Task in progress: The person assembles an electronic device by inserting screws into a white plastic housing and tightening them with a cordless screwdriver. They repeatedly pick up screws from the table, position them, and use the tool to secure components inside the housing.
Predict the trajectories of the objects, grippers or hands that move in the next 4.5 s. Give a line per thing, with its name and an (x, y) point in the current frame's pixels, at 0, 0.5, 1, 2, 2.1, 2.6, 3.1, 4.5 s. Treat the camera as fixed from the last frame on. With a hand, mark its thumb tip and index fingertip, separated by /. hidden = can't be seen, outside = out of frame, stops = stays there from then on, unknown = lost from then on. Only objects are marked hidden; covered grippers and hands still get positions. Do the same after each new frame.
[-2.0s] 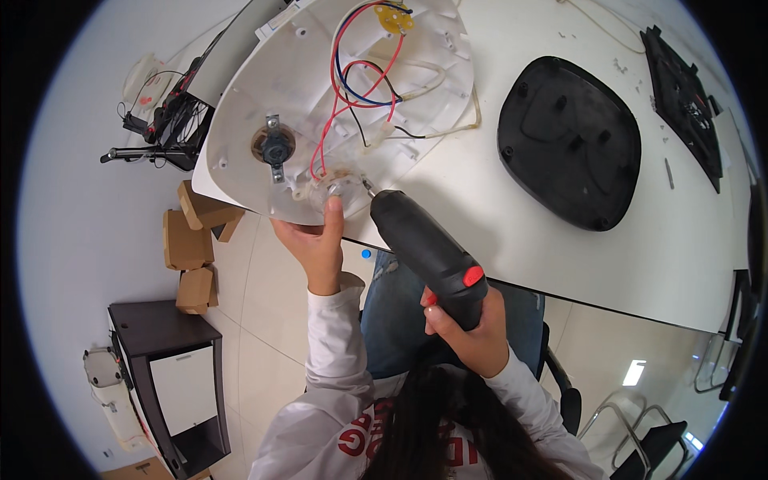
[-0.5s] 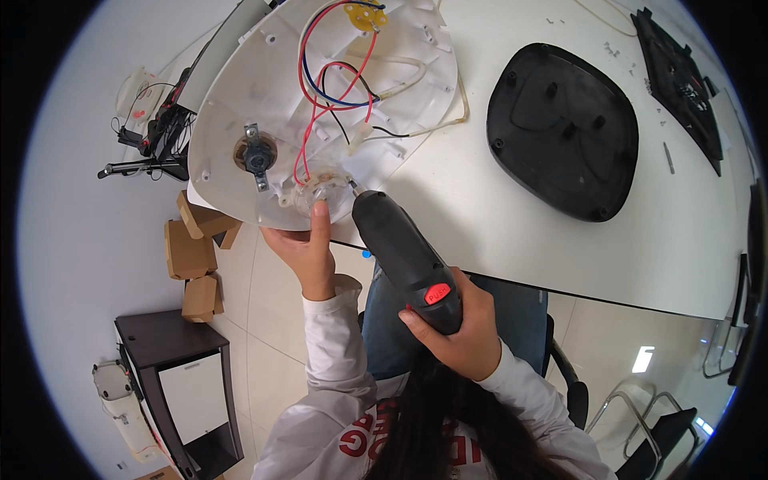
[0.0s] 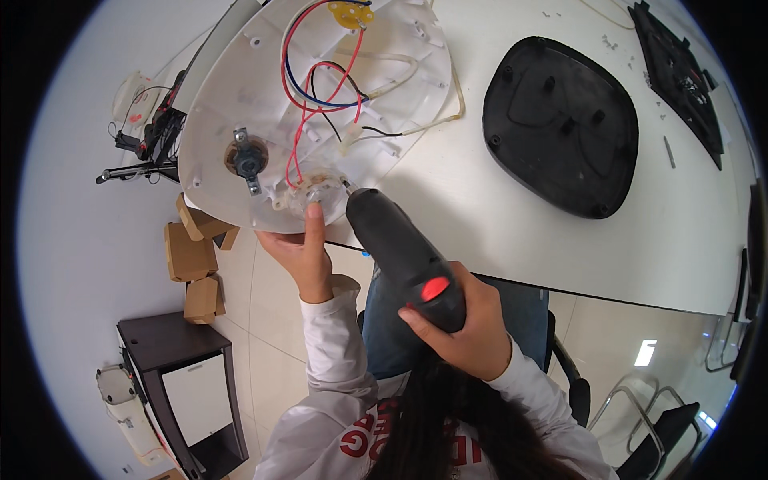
white plastic housing with wires: (314, 106) (315, 104) (315, 106) (326, 93) (328, 99) (325, 105) (327, 109) (323, 102)
black and red cordless screwdriver: (406, 256) (402, 257) (402, 255) (403, 255) (398, 260) (670, 255) (656, 214) (654, 216)
left hand: (313, 204)/(269, 187) (311, 204)/(266, 189) (311, 203)/(266, 189) (319, 196)/(274, 183) (317, 197)/(278, 186) (312, 204)/(285, 192) (316, 207)/(278, 195) (315, 210)/(275, 173)
right hand: (402, 321)/(426, 279) (404, 320)/(427, 273) (406, 319)/(427, 274) (382, 312)/(393, 295) (382, 317)/(395, 297) (638, 301)/(666, 281) (640, 261)/(668, 234) (717, 136)/(715, 123)

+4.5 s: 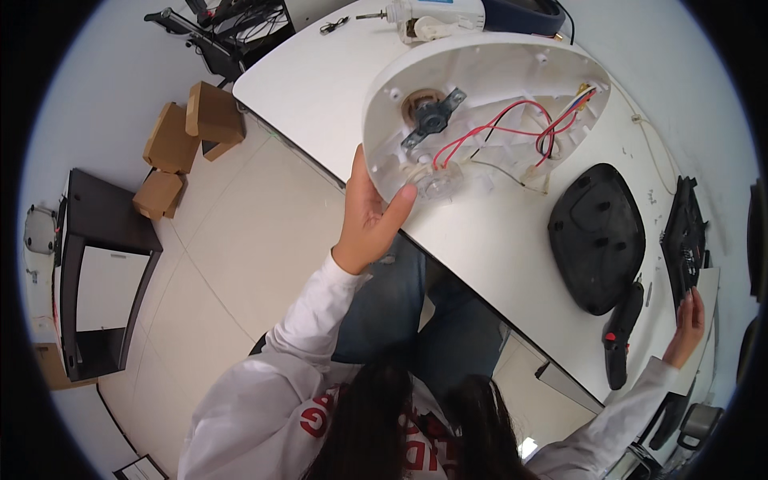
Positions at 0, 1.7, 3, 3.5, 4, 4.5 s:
black and red cordless screwdriver: (622, 330) (622, 330) (622, 330) (626, 308) (523, 307) (476, 254)
left hand: (414, 189)/(390, 130) (398, 175)/(406, 142) (400, 170)/(394, 139) (404, 169)/(393, 132) (406, 170)/(398, 132) (405, 170)/(398, 138)
right hand: (689, 299)/(692, 290) (419, 181)/(429, 172) (604, 360)/(643, 335) (615, 345)/(636, 324) (509, 362)/(534, 325) (459, 311)/(482, 276)

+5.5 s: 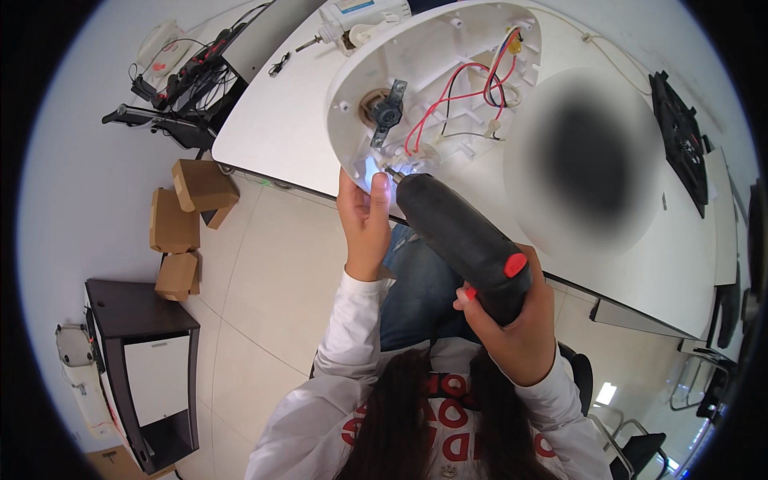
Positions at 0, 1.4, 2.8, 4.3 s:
white plastic housing with wires: (434, 90) (431, 91) (435, 93) (398, 82)
black and red cordless screwdriver: (466, 242) (453, 242) (649, 261) (653, 240)
left hand: (383, 177)/(372, 152) (372, 171)/(366, 144) (374, 161)/(367, 142) (306, 164)/(320, 143)
right hand: (461, 299)/(490, 254) (458, 298)/(487, 251) (645, 288)/(647, 268) (636, 266)/(665, 251)

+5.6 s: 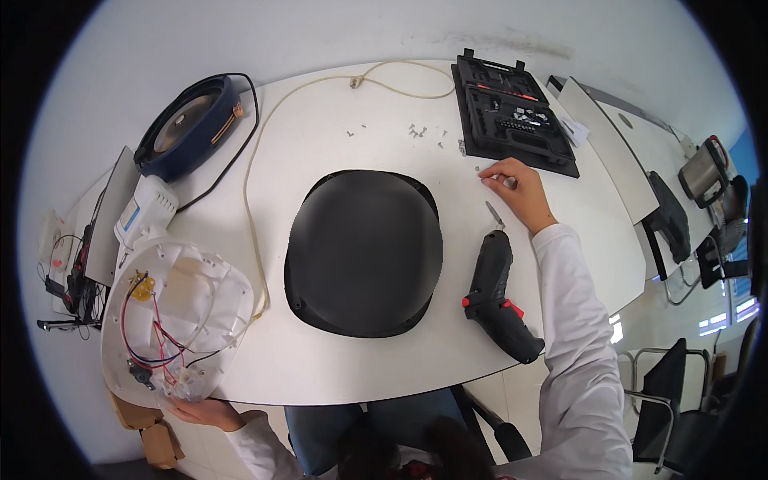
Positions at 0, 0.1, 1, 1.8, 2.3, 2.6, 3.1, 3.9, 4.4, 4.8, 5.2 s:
small silver screw: (481, 176) (481, 175) (499, 166) hidden hidden hidden hidden hidden hidden hidden hidden
left hand: (178, 393)/(164, 387) (178, 393)/(165, 387) (183, 383)/(164, 374) (319, 379)/(308, 350) (314, 401)/(302, 378) (314, 399)/(304, 375) (316, 400)/(309, 378) (314, 399)/(309, 380) (313, 401)/(310, 383) stops
right hand: (489, 183)/(486, 174) (489, 182)/(487, 174) (505, 181)/(501, 163) (501, 141)/(497, 130) (420, 128)/(413, 119) (418, 130)/(418, 126) (415, 108)/(419, 107) (425, 136)/(428, 129) (421, 114)/(427, 110) (422, 102)/(423, 97) (454, 132)/(453, 125)

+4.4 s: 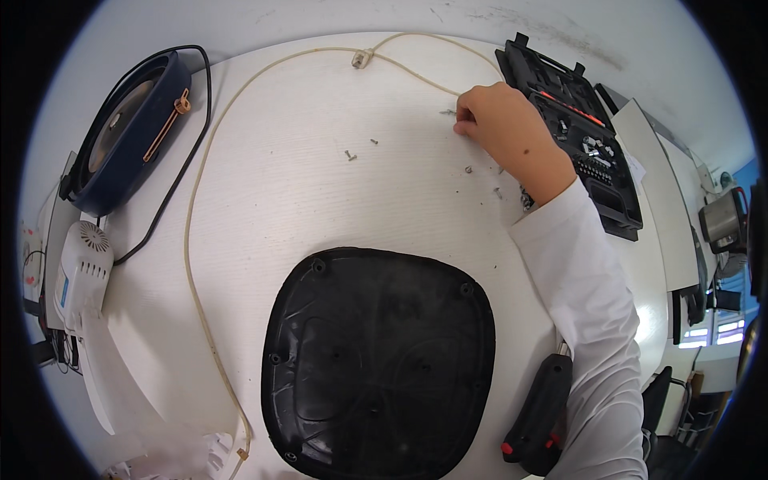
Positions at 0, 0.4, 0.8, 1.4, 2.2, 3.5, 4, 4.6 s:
small silver screw: (468, 169) (468, 169) (468, 169) (462, 148) hidden hidden hidden hidden
small silver screw: (498, 192) (498, 192) (498, 192) (498, 192) (492, 188) (458, 119) stops
right hand: (462, 123)/(472, 119) (468, 107)/(470, 99) (510, 164)/(509, 152) (467, 143)/(473, 137) (499, 183)/(500, 167) (539, 178)/(537, 170) (540, 175)/(535, 165) (546, 178)/(544, 169)

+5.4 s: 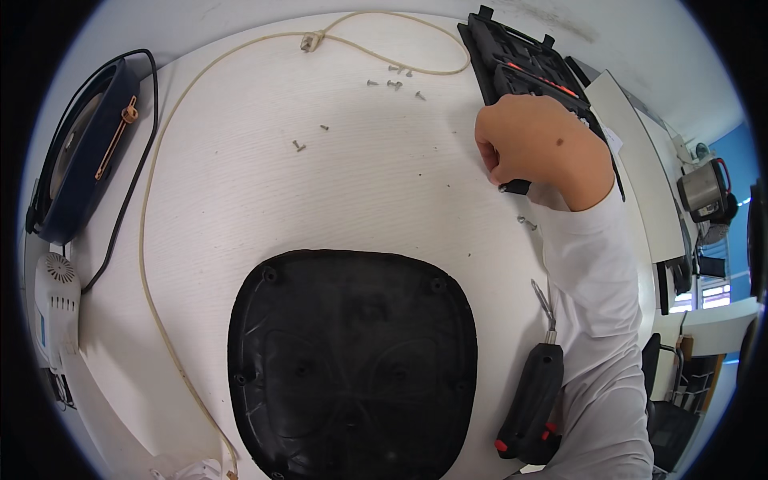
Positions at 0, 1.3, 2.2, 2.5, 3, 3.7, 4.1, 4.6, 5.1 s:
right hand: (520, 173)/(505, 153) (518, 130)/(523, 126) (509, 157)/(509, 147) (506, 161)/(507, 150) (456, 101)/(460, 97) (499, 136)/(494, 127) (490, 150)/(486, 141) (465, 156)/(464, 148) (493, 137)/(488, 124)

